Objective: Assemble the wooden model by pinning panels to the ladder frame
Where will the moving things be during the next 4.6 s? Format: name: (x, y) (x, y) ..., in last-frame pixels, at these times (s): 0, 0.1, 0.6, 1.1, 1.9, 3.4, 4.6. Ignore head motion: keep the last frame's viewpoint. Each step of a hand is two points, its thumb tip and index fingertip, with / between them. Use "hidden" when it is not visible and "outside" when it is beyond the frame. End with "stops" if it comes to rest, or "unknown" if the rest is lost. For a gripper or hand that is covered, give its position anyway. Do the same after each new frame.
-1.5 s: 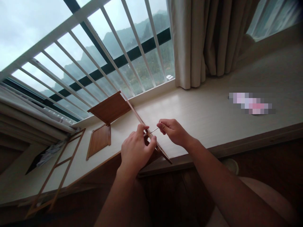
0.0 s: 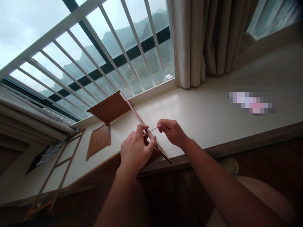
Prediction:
right hand: (158, 127)/(161, 132) (158, 127)/(161, 132) (157, 122)/(163, 133) (158, 127)/(162, 132) (156, 122)/(163, 133) (157, 125)/(159, 133) (156, 122)/(156, 135)

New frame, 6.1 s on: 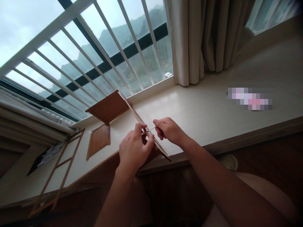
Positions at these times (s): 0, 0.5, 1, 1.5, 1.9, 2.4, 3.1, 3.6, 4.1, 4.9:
wooden ladder frame with two attached panels: (137, 117) (137, 117) (137, 118) (137, 118) (138, 117) (137, 117) (135, 124) (135, 117) (129, 117) (128, 120)
left hand: (152, 135)/(146, 128) (151, 135)/(145, 129) (151, 135)/(145, 128) (152, 135)/(146, 128) (151, 135)/(146, 129) (153, 135)/(147, 129) (131, 186)/(135, 183) (131, 193)/(138, 189) (130, 178)/(134, 173) (125, 173)/(127, 169)
right hand: (154, 120)/(159, 135) (155, 121)/(159, 134) (155, 123)/(158, 134) (156, 125)/(157, 132) (156, 124)/(157, 132) (155, 123)/(153, 130) (154, 125)/(152, 130) (172, 132)/(173, 135) (169, 156)/(164, 155) (160, 160)/(158, 159)

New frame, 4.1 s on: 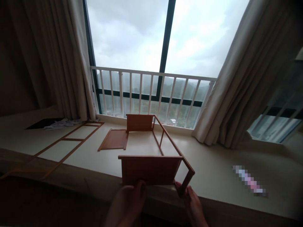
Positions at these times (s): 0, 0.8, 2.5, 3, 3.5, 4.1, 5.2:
left hand: (144, 188)/(146, 187) (139, 182)/(139, 179) (148, 189)/(148, 189) unknown
right hand: (188, 187)/(178, 186) (178, 186)/(170, 187) (178, 180)/(170, 185) (181, 175)/(175, 180) (181, 164)/(176, 169) (175, 163)/(174, 171) (180, 161)/(181, 171)

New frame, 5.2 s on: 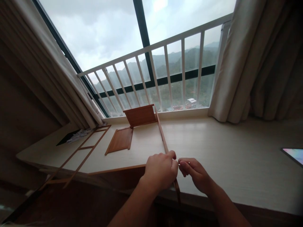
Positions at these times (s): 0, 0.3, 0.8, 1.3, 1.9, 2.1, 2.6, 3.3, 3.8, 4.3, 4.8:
right hand: (181, 163)/(186, 175) (182, 161)/(187, 174) (181, 160)/(186, 172) (180, 157)/(183, 172) (184, 158)/(185, 171) stops

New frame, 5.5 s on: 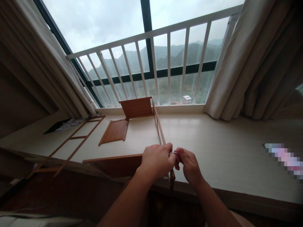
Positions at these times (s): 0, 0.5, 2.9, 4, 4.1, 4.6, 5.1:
wooden ladder frame with two attached panels: (160, 131) (160, 131) hidden (162, 148) (162, 148) (163, 147) (163, 144)
small metal hex key: (174, 153) (175, 152) hidden (179, 152) stops

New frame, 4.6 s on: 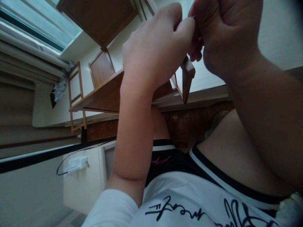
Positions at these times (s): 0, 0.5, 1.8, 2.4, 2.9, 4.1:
wooden ladder frame with two attached panels: (152, 33) (150, 22) outside outside outside outside
small metal hex key: (199, 12) (203, 7) (190, 27) (189, 27) (189, 25) (188, 24)
left hand: (184, 25)/(181, 42) (184, 23)/(180, 45) (182, 29)/(176, 47) (183, 31)/(176, 46) (179, 30)/(175, 48) (180, 27)/(174, 47)
right hand: outside/(185, 32) outside/(189, 39) (198, 3)/(189, 42) (196, 1)/(190, 41) (195, 5)/(193, 46) (195, 0)/(190, 43)

